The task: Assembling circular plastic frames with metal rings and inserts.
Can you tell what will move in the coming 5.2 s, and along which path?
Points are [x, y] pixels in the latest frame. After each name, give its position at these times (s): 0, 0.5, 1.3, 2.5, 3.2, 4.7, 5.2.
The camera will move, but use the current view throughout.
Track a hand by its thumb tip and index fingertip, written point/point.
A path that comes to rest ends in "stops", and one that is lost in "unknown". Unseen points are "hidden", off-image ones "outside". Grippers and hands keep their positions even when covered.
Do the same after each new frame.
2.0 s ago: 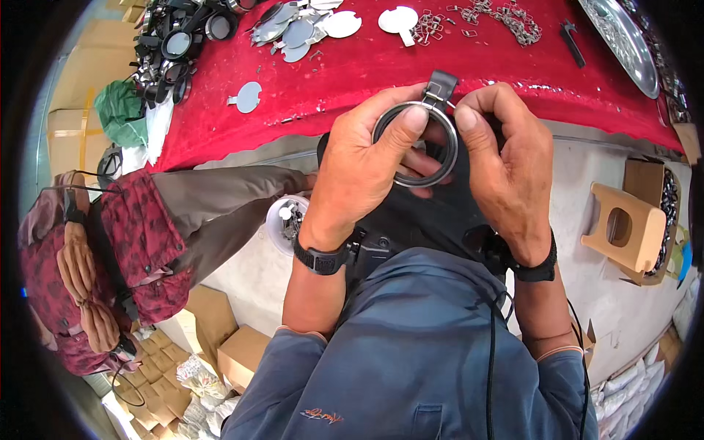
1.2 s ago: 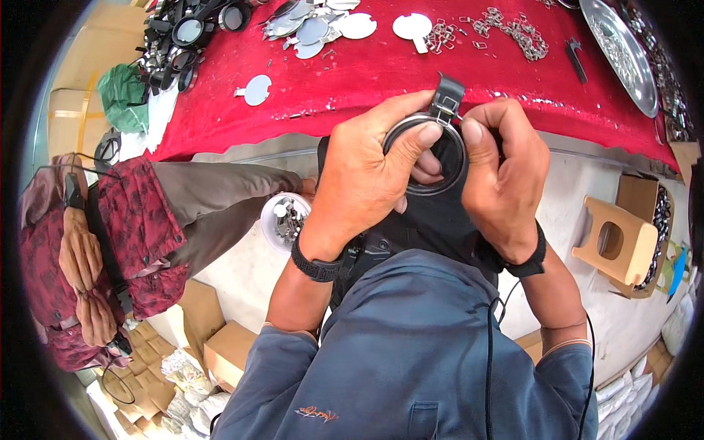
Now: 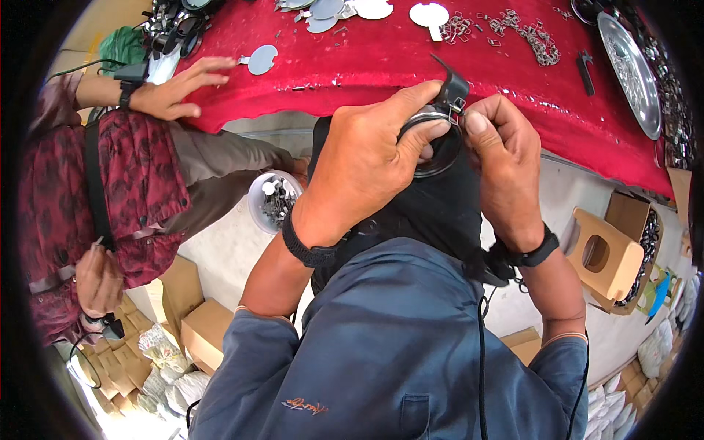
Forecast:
metal-rimmed ring frame with black handle: [431, 143] [420, 139] [422, 144] [437, 146] [433, 156] [431, 164] [431, 158]
left hand: [439, 124]/[435, 85] [435, 108]/[429, 87] [433, 109]/[435, 97] [439, 128]/[435, 84] [440, 143]/[434, 101] [441, 145]/[440, 109] [439, 125]/[440, 100]
right hand: [471, 113]/[468, 125] [463, 106]/[468, 105] [464, 117]/[462, 108] [468, 119]/[459, 120] [464, 134]/[459, 133] [462, 134]/[461, 132] [468, 127]/[465, 120]

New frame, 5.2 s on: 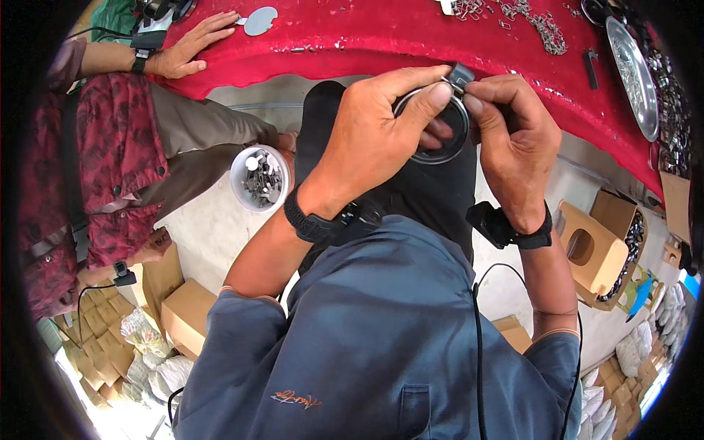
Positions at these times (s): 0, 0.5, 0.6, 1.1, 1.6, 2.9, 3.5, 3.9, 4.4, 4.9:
metal-rimmed ring frame with black handle: [433, 128] [436, 33] [427, 13] [437, 2] [448, 26] outside outside outside outside outside
round metal lid with tab: [445, 4] [445, 4] [445, 4] [445, 4] hidden hidden outside outside outside outside
left hand: [446, 93]/[446, 70] outside outside outside outside/[477, 6] outside outside outside outside outside
right hand: [474, 100]/[472, 92] [479, 19]/[479, 8] [480, 15]/outside [571, 41]/[571, 15] [514, 25]/outside [419, 10]/[441, 13] [441, 18]/[462, 17] [496, 7]/[497, 10] [501, 9]/[495, 9] [506, 2]/[500, 4]

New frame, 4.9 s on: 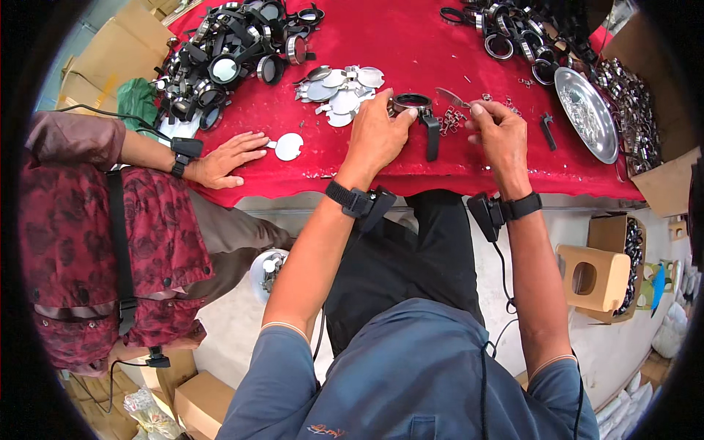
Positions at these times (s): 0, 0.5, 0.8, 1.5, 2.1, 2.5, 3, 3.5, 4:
metal-rimmed ring frame with black handle: [411, 104] [439, 78] [451, 75] [412, 103] [415, 108] [419, 107] [433, 110] [434, 99] [416, 104]
round metal lid with tab: [451, 97] [478, 92] [487, 89] [428, 85] [421, 99] [423, 98] [432, 101] [433, 96] [412, 97]
left hand: [408, 112]/[388, 91] [436, 97]/[426, 66] [442, 93]/[460, 61] [414, 118]/[391, 85] [424, 113]/[410, 91] [426, 112]/[415, 91] [420, 115]/[419, 95] [416, 93]/[409, 80] [411, 108]/[400, 80]
right hand: [475, 106]/[470, 106] [497, 108]/[491, 105] [510, 109]/[503, 104] [454, 97]/[453, 90] [437, 105]/[440, 101] [438, 106]/[440, 102] [449, 89]/[453, 104] [444, 97]/[442, 90] [424, 92]/[422, 96]

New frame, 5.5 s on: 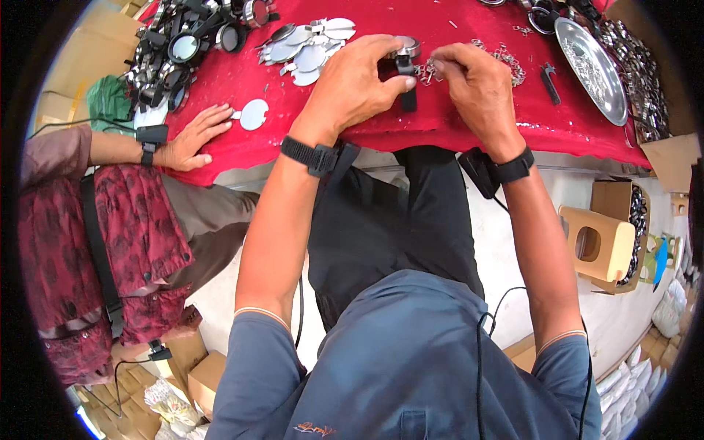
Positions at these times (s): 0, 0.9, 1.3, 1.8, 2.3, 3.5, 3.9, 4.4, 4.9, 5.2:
metal-rimmed ring frame with black handle: [404, 55] [407, 77] [407, 77] [411, 61] [405, 53] stops
left hand: [406, 78]/[398, 42] [395, 50]/[394, 53] [398, 50]/[389, 54] [395, 49]/[390, 51] [391, 56]/[391, 47] [389, 57]/[391, 44] [384, 58]/[392, 47] [387, 59]/[393, 51] [390, 59]/[397, 50] [393, 57]/[396, 46]
right hand: [442, 64]/[441, 59] [417, 51]/[412, 45] [425, 58]/[417, 45] [462, 71]/[457, 58] [558, 90]/[558, 82] [533, 43]/[536, 40] [445, 55]/[441, 48] [411, 51]/[406, 57] stops

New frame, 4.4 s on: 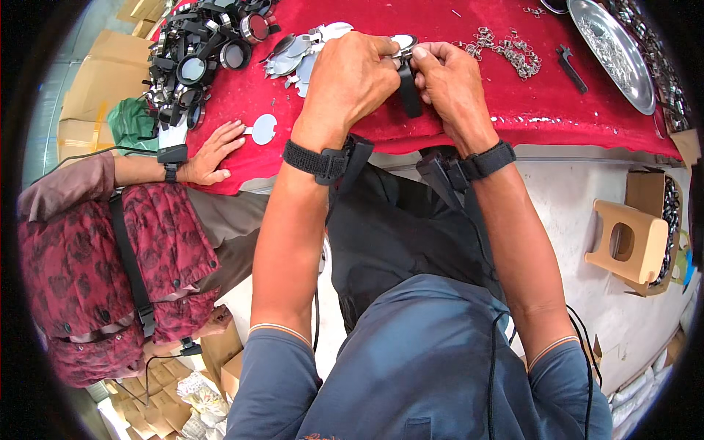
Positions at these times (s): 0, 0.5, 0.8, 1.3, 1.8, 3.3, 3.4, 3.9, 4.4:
metal-rimmed ring frame with black handle: [405, 54] [404, 54] [404, 52] [404, 53] [404, 51] [415, 59] [417, 58] [423, 63] [403, 55]
small black hand tool: [572, 69] [572, 69] [572, 69] [572, 69] [572, 69] [565, 57] [568, 55] [437, 34] [423, 30]
left hand: [386, 61]/[393, 52] [389, 61]/[397, 50] [392, 59]/[397, 46] [395, 59]/[396, 43] [392, 55]/[392, 42] [428, 91]/[410, 42] [435, 94]/[414, 39] [445, 92]/[415, 38] [425, 78]/[410, 38]
right hand: [414, 48]/[412, 55] [412, 51]/[413, 53] [411, 47]/[415, 51] [410, 50]/[413, 51] [416, 56]/[414, 52] [560, 69]/[565, 68] [567, 68]/[569, 60] [440, 52]/[446, 39] [414, 56]/[435, 57]

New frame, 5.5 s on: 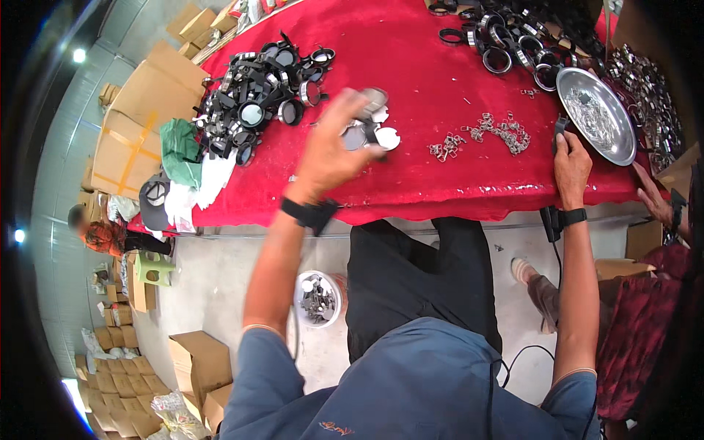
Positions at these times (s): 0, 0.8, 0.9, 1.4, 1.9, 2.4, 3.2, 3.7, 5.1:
metal-rimmed ring frame with black handle: hidden hidden [486, 41] [460, 37] [414, 61] [424, 116] [420, 130] [421, 130] [428, 135]
round metal lid with tab: hidden hidden hidden hidden [384, 137] [386, 138] [420, 119] [433, 117] [432, 124]
left hand: [380, 149]/[369, 97] [496, 53]/[493, 43] [492, 44]/[488, 40] [457, 30]/[449, 42] [398, 66]/[397, 57] [391, 139]/[389, 124] [411, 118]/[412, 116] [401, 129]/[392, 112] [427, 144]/[422, 122]
right hand: [560, 135]/[561, 131] [554, 135]/[557, 132] [552, 135]/[556, 132] [550, 138]/[554, 134] [542, 124]/[547, 121] [446, 152]/[456, 146] [427, 158]/[436, 134] [445, 123]/[448, 117] [438, 135]/[440, 134]

